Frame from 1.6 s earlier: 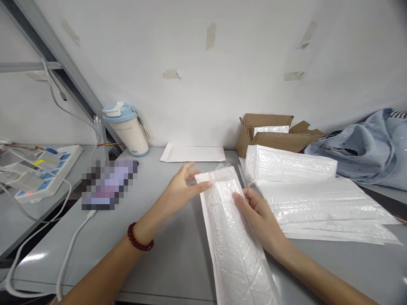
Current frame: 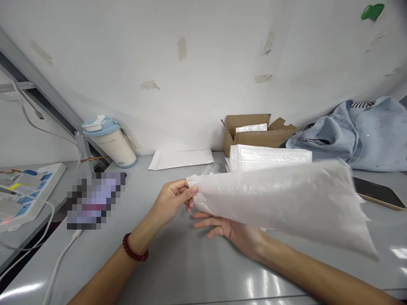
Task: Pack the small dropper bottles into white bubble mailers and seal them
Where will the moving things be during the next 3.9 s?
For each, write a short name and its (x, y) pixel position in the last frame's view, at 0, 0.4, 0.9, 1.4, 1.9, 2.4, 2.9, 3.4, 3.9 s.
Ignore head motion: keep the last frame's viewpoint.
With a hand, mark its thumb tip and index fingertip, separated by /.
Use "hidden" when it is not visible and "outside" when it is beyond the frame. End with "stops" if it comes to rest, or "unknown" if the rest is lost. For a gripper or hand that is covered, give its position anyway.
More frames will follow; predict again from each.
white bubble mailer: (283, 203) (278, 181) (297, 183) (293, 181) stops
white bubble mailer: (181, 158) (181, 158) (181, 158) (181, 158) (185, 159) (179, 163) (197, 207) (211, 230) (222, 226)
left hand: (199, 187)/(198, 195) (209, 179)/(205, 189) (249, 171)/(250, 185) (162, 168)/(163, 166) (158, 159)/(157, 162) (138, 157)/(139, 158) (171, 185)/(172, 184) (188, 215)/(198, 205) (186, 173)/(187, 184)
right hand: (221, 204)/(198, 207) (201, 227)/(197, 213) (206, 238)/(203, 240) (212, 220)/(210, 227) (213, 220)/(211, 225) (220, 205)/(214, 203) (205, 228)/(210, 190) (208, 244)/(205, 201) (215, 227)/(209, 199)

